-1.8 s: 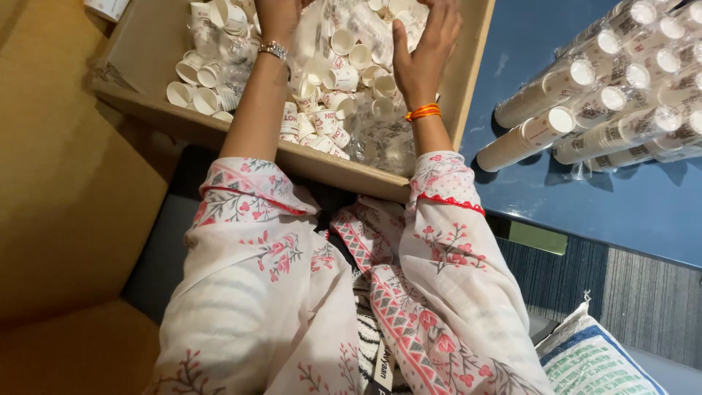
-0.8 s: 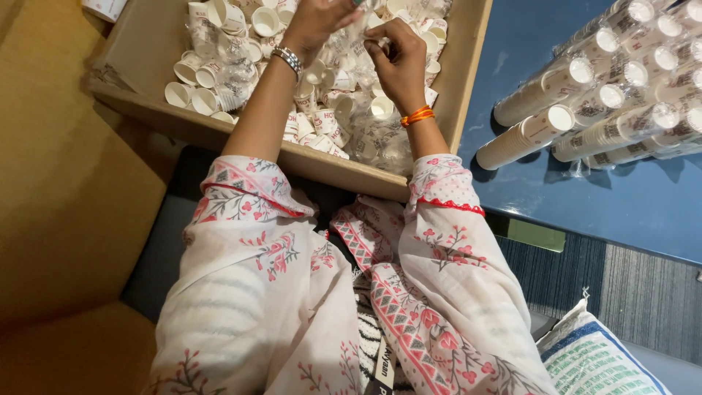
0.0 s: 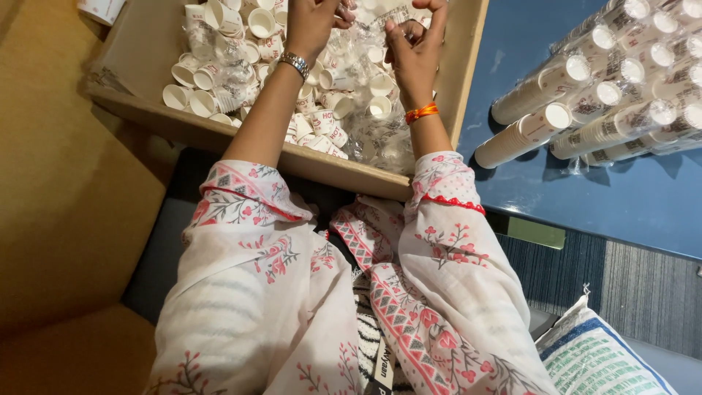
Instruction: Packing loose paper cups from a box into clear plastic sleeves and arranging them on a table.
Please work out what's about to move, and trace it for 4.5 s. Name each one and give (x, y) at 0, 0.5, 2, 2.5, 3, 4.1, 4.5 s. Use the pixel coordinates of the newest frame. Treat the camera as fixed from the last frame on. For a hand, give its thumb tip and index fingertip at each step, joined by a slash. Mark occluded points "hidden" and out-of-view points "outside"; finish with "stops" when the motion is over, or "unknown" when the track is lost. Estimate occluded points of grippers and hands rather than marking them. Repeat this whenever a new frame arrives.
tall stack of paper cups: (522, 135) (522, 135) (485, 190) (496, 199) (487, 190) (584, 159) (582, 141)
clear plastic sleeve: (373, 22) (537, 54) (485, 190) (495, 199) (487, 190) (584, 159) (582, 141)
left hand: outside/(349, 0) (480, 35)/(509, 15) (544, 126)/(535, 132) (541, 144)/(538, 139) (537, 131)/(520, 155) (523, 162)/(528, 153) (372, 25)/(373, 21)
right hand: (390, 24)/(406, 10) (537, 81)/(547, 71) (539, 141)/(549, 137) (550, 156)/(572, 154) (514, 168)/(541, 152) (540, 171)/(576, 178) (447, 47)/(462, 21)

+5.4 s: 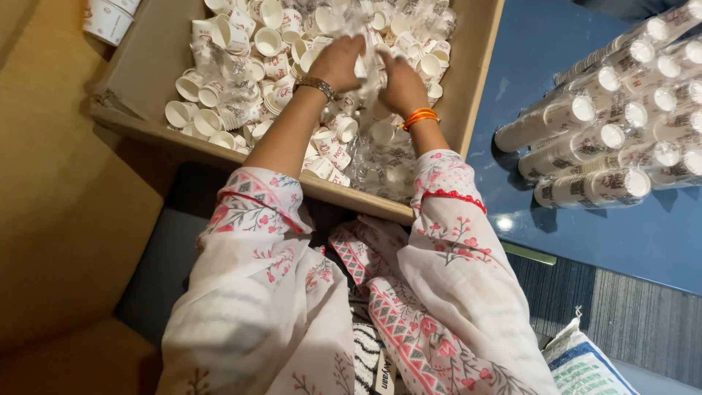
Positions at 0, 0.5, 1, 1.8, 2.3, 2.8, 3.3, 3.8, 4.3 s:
stack of paper cups: hidden (398, 35) (398, 45) (390, 61) (378, 59) (382, 58) (374, 65) (379, 52) (388, 65)
white printed paper cup: hidden hidden hidden hidden hidden hidden (355, 51) (355, 23) hidden
left hand: (361, 85)/(361, 56) (383, 50)/(393, 3) (335, 130)/(334, 124) (341, 42)/(350, 35) (361, 50)/(366, 50) (334, 105)/(331, 92) (360, 57)/(365, 40) (351, 4)/(352, 14) (262, 48)/(250, 17)
right hand: (386, 88)/(384, 55) (386, 43)/(414, 7) (392, 58)/(408, 33) (398, 81)/(391, 42) (370, 78)/(379, 37) (372, 81)/(381, 38) (376, 92)/(378, 30) (368, 70)/(388, 22) (374, 81)/(393, 37)

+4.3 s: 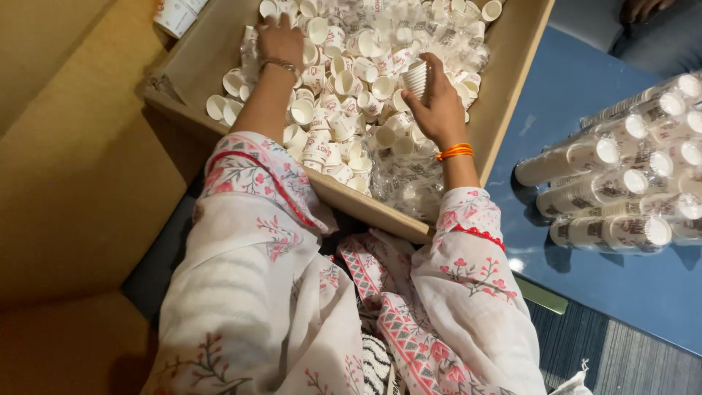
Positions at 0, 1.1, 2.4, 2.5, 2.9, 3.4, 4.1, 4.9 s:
stack of paper cups: (418, 80) (415, 82) (554, 205) (564, 201) (554, 204) (535, 200) stops
white printed paper cup: hidden hidden (419, 91) (436, 80) (573, 201) hidden hidden hidden
left hand: (301, 58)/(294, 30) (415, 51)/(400, 62) (430, 108)/(430, 82) (447, 101)/(450, 78) (540, 196)/(562, 167) (482, 312)/(461, 310) (475, 264)/(488, 263) (437, 373)/(482, 380)
right hand: (402, 93)/(425, 55) (411, 97)/(444, 57) (535, 199)/(594, 187) (537, 197)/(591, 191) (546, 193)/(582, 190) (575, 215)/(625, 219) (597, 320)/(575, 315) (445, 268)/(431, 249)

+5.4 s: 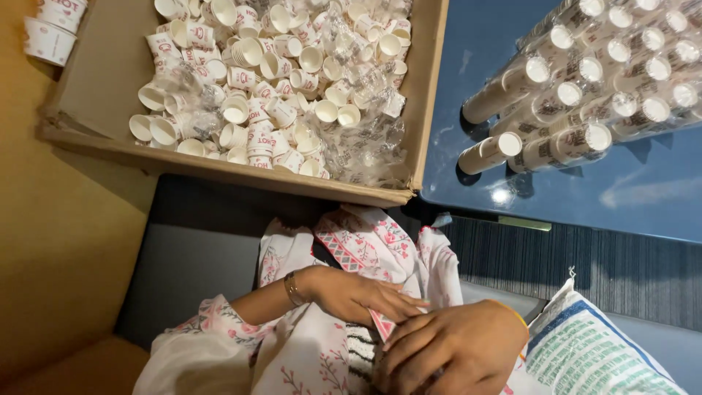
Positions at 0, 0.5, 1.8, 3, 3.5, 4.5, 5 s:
short stack of paper cups: hidden hidden hidden (339, 38) (366, 59) (331, 32) (337, 18)
left hand: (374, 333)/(409, 328) (344, 309)/(396, 295) (325, 69)/(328, 59) (336, 20)/outside (298, 64)/(305, 55) (317, 15)/(308, 29) (266, 54)/(257, 42)
right hand: outside outside (349, 82)/(345, 78) (331, 56)/(340, 14) (359, 79)/(360, 55) (331, 61)/(334, 5) (332, 43)/outside

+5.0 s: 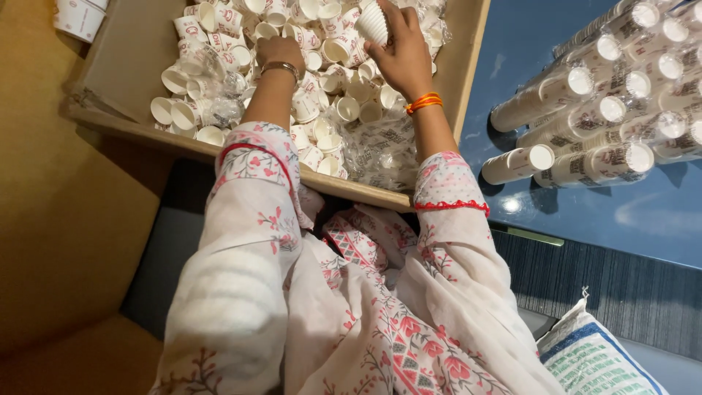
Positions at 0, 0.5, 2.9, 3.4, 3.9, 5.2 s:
stack of paper cups: (518, 163) (518, 163) (518, 163) (518, 163) (518, 163) (539, 200)
clear plastic sleeve: hidden hidden (363, 44) (394, 52) (502, 198) (541, 206)
short stack of paper cups: (374, 22) (590, 155) hidden hidden hidden hidden
left hand: (295, 54)/(286, 41) (325, 63)/(307, 43) unknown
right hand: (366, 47)/(381, 1) (565, 168)/(611, 150) (397, 54)/(397, 58) (441, 84)/(443, 76) (553, 146)/(561, 152) (530, 156)/(544, 151)

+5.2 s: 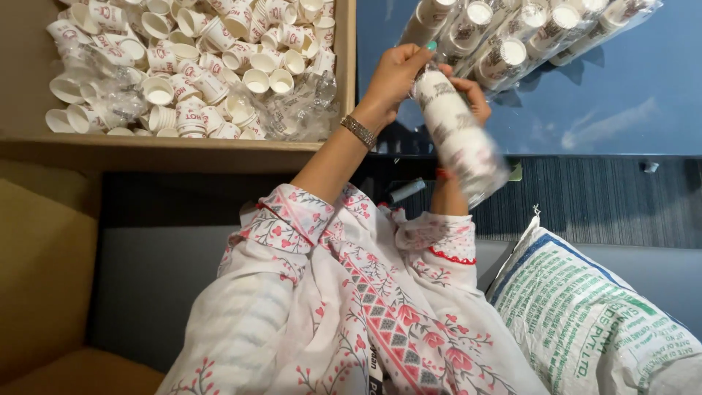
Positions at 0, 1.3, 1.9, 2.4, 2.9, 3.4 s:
stack of paper cups: (457, 132) (435, 77) (416, 59) stops
clear plastic sleeve: (461, 137) (435, 77) (416, 59) stops
white printed paper cup: hidden hidden hidden (212, 7) (237, 18) (231, 9)
left hand: (431, 48)/(427, 67) (378, 31)/(374, 11) (208, 22)/(211, 12) (212, 9)/outside (226, 70)/(224, 44) (239, 58)/(227, 38)
right hand: (438, 90)/(450, 80) (401, 102)/(433, 93) (350, 38)/(353, 32) (207, 27)/outside (235, 32)/(229, 6) (226, 24)/outside

